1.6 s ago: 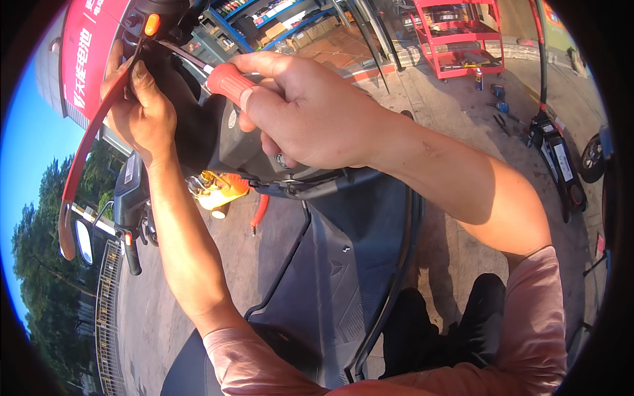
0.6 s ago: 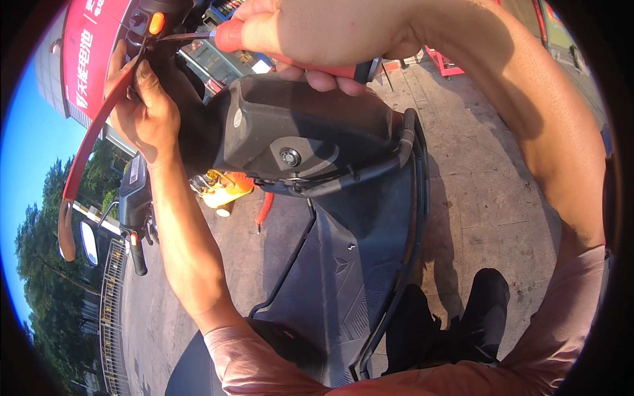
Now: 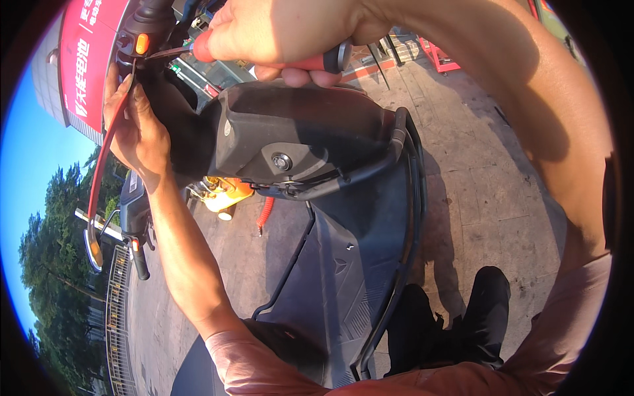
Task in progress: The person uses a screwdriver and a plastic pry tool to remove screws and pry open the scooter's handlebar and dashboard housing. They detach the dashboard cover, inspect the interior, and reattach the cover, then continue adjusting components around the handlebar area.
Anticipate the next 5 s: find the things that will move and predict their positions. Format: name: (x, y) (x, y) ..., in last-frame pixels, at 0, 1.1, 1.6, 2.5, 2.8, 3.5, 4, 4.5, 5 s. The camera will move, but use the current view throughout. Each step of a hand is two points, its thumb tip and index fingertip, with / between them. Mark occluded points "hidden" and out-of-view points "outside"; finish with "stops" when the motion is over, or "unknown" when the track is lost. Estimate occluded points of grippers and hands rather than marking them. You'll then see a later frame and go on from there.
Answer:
red-handled flathead screwdriver: (213, 46) (248, 131) (358, 267) (370, 276) stops
red pry bar with metal ends: (105, 150) (139, 142) (144, 147) (155, 157) (125, 163) hidden hidden hidden hidden
left hand: (139, 87)/(133, 75) (152, 75)/(141, 72) unknown
right hand: (225, 48)/(262, 79) (255, 162)/(245, 136) (370, 274)/(367, 264) (179, 177)/(116, 180) (131, 153)/(125, 149) (51, 164)/(70, 151) (82, 153)/(93, 140) (74, 141)/(88, 121) (64, 158)/(86, 144)

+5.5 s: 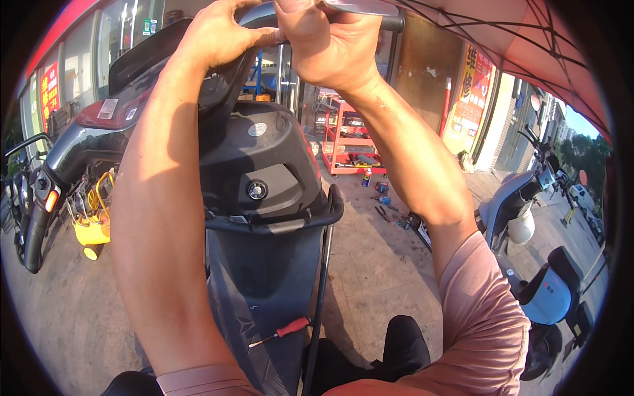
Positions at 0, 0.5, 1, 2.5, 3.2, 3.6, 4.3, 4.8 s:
red pry bar with metal ends: (347, 6) (327, 40) (311, 71) (251, 116) (245, 172) (226, 150) (219, 136) (216, 130)
left hand: (275, 30)/(256, 4) (266, 37)/(254, 0) (269, 36)/(252, 2) (250, 39)/(236, 12) (232, 71)/(254, 30) (231, 73)/(250, 35) (228, 72)/(233, 44) (234, 67)/(263, 33)
right hand: (274, 4)/(287, 20) outside (259, 74)/(281, 68) (267, 50)/(257, 45) (253, 90)/(248, 93) (256, 71)/(247, 83) (245, 76)/(249, 86) (245, 78)/(256, 84)

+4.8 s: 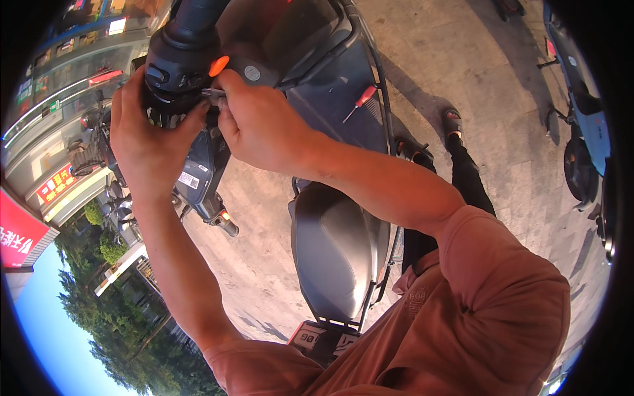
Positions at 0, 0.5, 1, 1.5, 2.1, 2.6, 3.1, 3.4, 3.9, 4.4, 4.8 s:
red-handled flathead screwdriver: (360, 103) (360, 103) (360, 103) (360, 103) (360, 103) (360, 103) (360, 103) (360, 103) (359, 101) (313, 75) (277, 91)
red pry bar with metal ends: (253, 144) (258, 155) (260, 152) (262, 140) (288, 143) (274, 126) stops
left hand: (195, 105)/(152, 62) (194, 103)/(147, 73) (192, 99)/(149, 70) (194, 99)/(151, 71) (206, 102)/(150, 66) (288, 166)/(258, 151) (420, 184)/(416, 179) (316, 165)/(292, 166) (185, 87)/(105, 119) (177, 89)/(98, 113) (186, 100)/(111, 96)
right hand: (221, 112)/(226, 96) (214, 115)/(223, 108) (210, 112)/(220, 104) (215, 116)/(224, 98) (229, 110)/(223, 91) (313, 53)/(294, 62) (403, 106)/(403, 100) (378, 98)/(364, 84) (371, 99)/(362, 90) (339, 83)/(315, 58) (303, 91)/(279, 82)

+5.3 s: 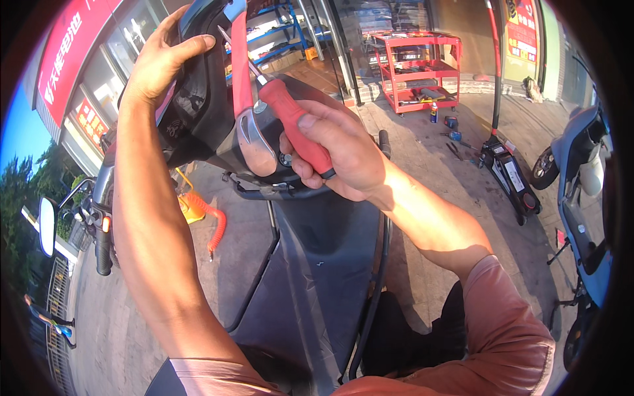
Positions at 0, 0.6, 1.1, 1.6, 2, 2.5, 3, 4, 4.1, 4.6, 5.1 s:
red-handled flathead screwdriver: (273, 93) (264, 87) (262, 85) (260, 82) (262, 81) (260, 82) (268, 81) (269, 84) (263, 83) (265, 83) (267, 74)
right hand: (299, 115)/(274, 113) (297, 106)/(268, 112) (301, 100)/(267, 115) (287, 102)/(253, 117) (285, 93)/(259, 111) (284, 98)/(257, 113) (290, 90)/(272, 104) (286, 95)/(266, 115) (284, 93)/(261, 111) (287, 93)/(269, 116) (279, 80)/(272, 105)

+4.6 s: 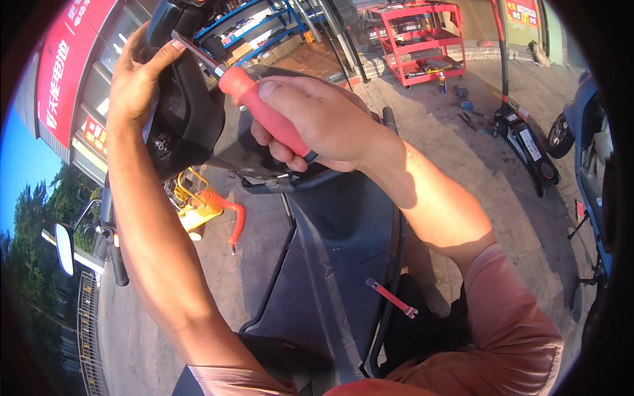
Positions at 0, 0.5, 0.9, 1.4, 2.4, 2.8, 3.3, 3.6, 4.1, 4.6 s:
red-handled flathead screwdriver: (237, 83) (238, 73) (238, 72) (232, 68) (264, 75) (264, 73) (260, 75) (251, 81) (239, 81) (251, 88)
left hand: (184, 42)/(154, 25) (179, 43)/(156, 26) (171, 44)/(147, 26) (165, 44)/(139, 29) (169, 43)/(144, 30) (166, 46)/(131, 37) (168, 53)/(146, 31) stops
right hand: (262, 88)/(250, 114) (251, 77)/(252, 103) (248, 80)/(256, 107) (242, 76)/(244, 111) (283, 76)/(265, 107) (281, 77)/(266, 105) (275, 77)/(263, 110) (265, 87)/(253, 115) (254, 89)/(246, 117) (268, 99)/(257, 121)

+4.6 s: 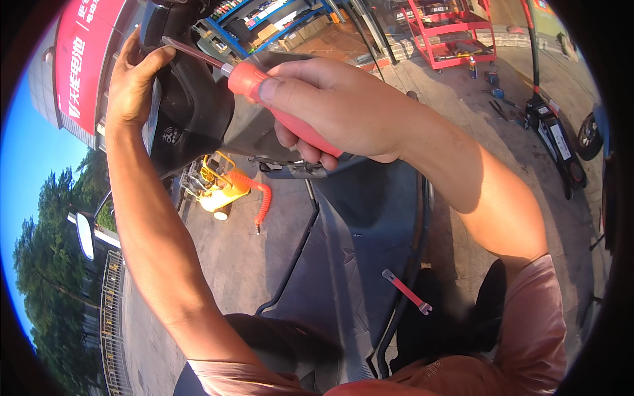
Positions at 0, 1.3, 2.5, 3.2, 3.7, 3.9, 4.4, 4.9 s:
red-handled flathead screwdriver: (246, 80) (291, 107) (227, 65) (245, 41) (243, 40) (245, 36) (249, 36) (247, 42)
left hand: (168, 50)/(150, 29) (173, 50)/(150, 32) (176, 28)/(151, 23) (174, 30)/(150, 26) (170, 29)/(146, 27) (169, 28)/(147, 26) (170, 29)/(145, 25) (160, 30)/(139, 32)
right hand: (262, 92)/(258, 113) (312, 122)/(287, 123) (221, 58)/(236, 105) (235, 50)/(257, 77) (232, 42)/(243, 78) (238, 55)/(261, 75) (247, 45)/(256, 66) (249, 49)/(245, 72)

